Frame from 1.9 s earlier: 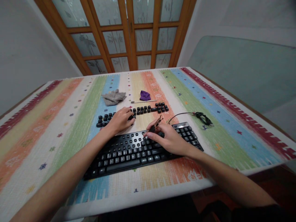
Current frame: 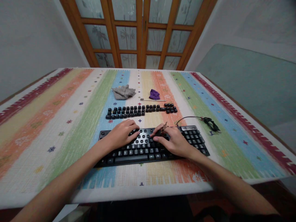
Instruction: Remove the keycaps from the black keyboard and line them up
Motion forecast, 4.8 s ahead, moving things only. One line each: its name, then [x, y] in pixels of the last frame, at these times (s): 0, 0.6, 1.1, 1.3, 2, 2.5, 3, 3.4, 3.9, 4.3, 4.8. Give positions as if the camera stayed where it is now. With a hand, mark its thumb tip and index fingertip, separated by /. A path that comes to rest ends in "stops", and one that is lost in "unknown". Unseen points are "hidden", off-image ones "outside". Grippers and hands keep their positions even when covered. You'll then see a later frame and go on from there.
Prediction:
wire keycap puller: [159, 132] [157, 131] [160, 121] [164, 120] [169, 130] [172, 127] [172, 126] [173, 120] [172, 121] [166, 128] [166, 129]
black keycap: hidden [151, 140] [153, 135] [151, 133] [157, 134] [157, 130] [158, 128] [156, 120] [148, 113] stops
left hand: [139, 132]/[139, 132] [139, 132]/[139, 132] [139, 133]/[139, 131] [143, 132]/[144, 131] [156, 137]/[154, 129] [156, 132]/[153, 127] [157, 132]/[159, 127] [155, 122]/[156, 119] [148, 115]/[148, 114] stops
right hand: [153, 138]/[153, 138] [151, 136]/[152, 136] [154, 123]/[156, 124] [158, 121]/[159, 121] [164, 133]/[162, 129] [167, 130]/[165, 127] [166, 129]/[164, 125] [166, 122]/[166, 120] [166, 124]/[165, 122] [160, 134]/[159, 133] [160, 134]/[159, 134]

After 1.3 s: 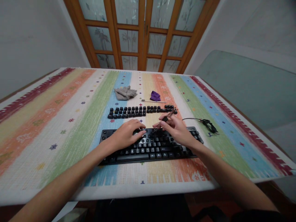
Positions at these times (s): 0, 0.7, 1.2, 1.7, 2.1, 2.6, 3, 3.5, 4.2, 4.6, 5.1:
wire keycap puller: [165, 120] [171, 129] [173, 127] [173, 126] [174, 120] [173, 122] [167, 128] [167, 129] [167, 133] [162, 135] [160, 128]
black keycap: [153, 132] [158, 133] [159, 129] [160, 128] [158, 120] [149, 114] stops
left hand: [145, 131]/[145, 130] [158, 136]/[155, 129] [158, 132]/[155, 127] [159, 131]/[161, 127] [157, 122]/[158, 119] [149, 116]/[149, 114] [149, 116]/[147, 115] [148, 115]/[147, 114] [139, 135]/[141, 132] stops
right hand: [159, 121]/[161, 121] [166, 133]/[164, 129] [168, 130]/[166, 126] [168, 128]/[165, 125] [167, 122]/[167, 121] [167, 124]/[166, 122] [162, 133]/[160, 132] [162, 134]/[160, 134] [163, 136]/[161, 136] [158, 139]/[158, 138] [156, 133]/[156, 133]

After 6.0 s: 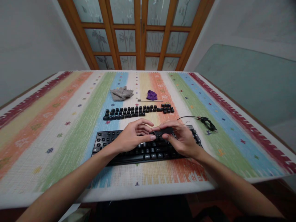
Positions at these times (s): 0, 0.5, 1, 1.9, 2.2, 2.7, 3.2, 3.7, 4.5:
black keycap: [153, 135] [154, 132] [157, 129] [150, 115] [149, 115] stops
left hand: [156, 139]/[153, 128] [158, 137]/[155, 129] [156, 132]/[158, 126] [151, 116]/[151, 115] [150, 116]/[149, 116] [149, 116]/[148, 116] [148, 115]/[147, 115] [148, 115]/[147, 115] [144, 136]/[143, 131]
right hand: [161, 137]/[159, 132] [164, 135]/[159, 131] [166, 129]/[165, 125] [163, 133]/[162, 132] [162, 137]/[160, 136] stops

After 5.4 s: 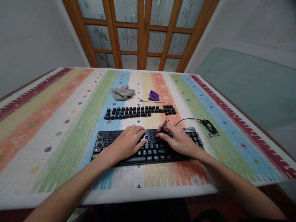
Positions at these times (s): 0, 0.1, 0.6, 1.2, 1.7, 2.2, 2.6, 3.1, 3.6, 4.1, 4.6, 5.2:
wire keycap puller: [163, 129] [163, 129] [167, 136] [165, 139] [167, 136] [165, 131] [172, 123] [177, 123] [187, 121] [194, 119] [192, 122] [184, 125]
black keycap: hidden hidden [158, 141] [158, 141] [158, 141] [159, 141] [160, 136] [163, 135] [168, 127] [157, 122] [155, 113] [153, 113]
left hand: [146, 141]/[147, 134] [146, 141]/[147, 134] [146, 140]/[146, 134] [146, 140]/[146, 135] [147, 141]/[146, 135] [146, 141]/[147, 134] [149, 139]/[151, 133] [165, 141]/[165, 126] [173, 132]/[162, 123] [162, 124]/[161, 122] [155, 115]/[157, 114] [154, 115]/[154, 113]
right hand: [158, 134]/[158, 134] [159, 134]/[158, 133] [164, 138]/[162, 140] [163, 140]/[160, 139] [164, 138]/[162, 139] [162, 133]/[160, 133] [168, 126]/[168, 126] [174, 125]/[172, 125] [184, 122]/[181, 120] [191, 120]/[188, 118] [188, 123]/[186, 122] [178, 128]/[178, 125]

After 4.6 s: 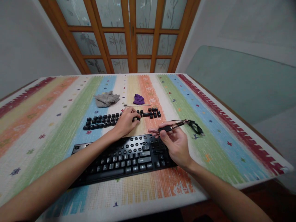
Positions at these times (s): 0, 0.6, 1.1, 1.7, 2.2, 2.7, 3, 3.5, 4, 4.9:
wire keycap puller: [166, 129] [160, 131] [156, 136] [155, 134] [159, 138] [157, 141] [155, 142] [157, 144] [157, 143] [154, 144]
left hand: [138, 121]/[140, 120] [137, 121]/[138, 119] [135, 128]/[136, 127] [131, 148]/[133, 145] [130, 151]/[132, 146] [129, 151]/[132, 146] [130, 150]/[132, 146] [130, 149]/[132, 147] [136, 149]/[138, 145] [149, 151]/[148, 147]
right hand: [160, 131]/[161, 129] [153, 136]/[155, 132] [150, 141]/[153, 142] [151, 142]/[151, 141] [151, 144]/[154, 145] [151, 147]/[151, 146] [149, 148]/[148, 145] [151, 148]/[151, 146] [150, 148]/[152, 145] [146, 151]/[147, 146]

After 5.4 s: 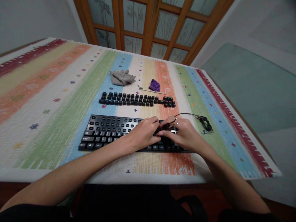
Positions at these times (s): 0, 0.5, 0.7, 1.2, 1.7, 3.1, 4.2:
wire keycap puller: [166, 127] [166, 129] [166, 127] [168, 125] [171, 126] [178, 121] [184, 115]
wide black keycap: [159, 131] [159, 131] [159, 131] [159, 131] [160, 131] [158, 122] [161, 120]
left hand: [160, 135]/[160, 131] [158, 135]/[159, 130] [151, 149]/[154, 125] [144, 154]/[151, 127] [144, 154]/[151, 127] [162, 126]/[160, 120] [161, 125]/[165, 118]
right hand: [159, 132]/[160, 131] [159, 133]/[160, 131] [160, 132]/[160, 130] [160, 127]/[162, 128] [164, 129]/[164, 129] [170, 127]/[167, 122] [178, 116]/[175, 114]

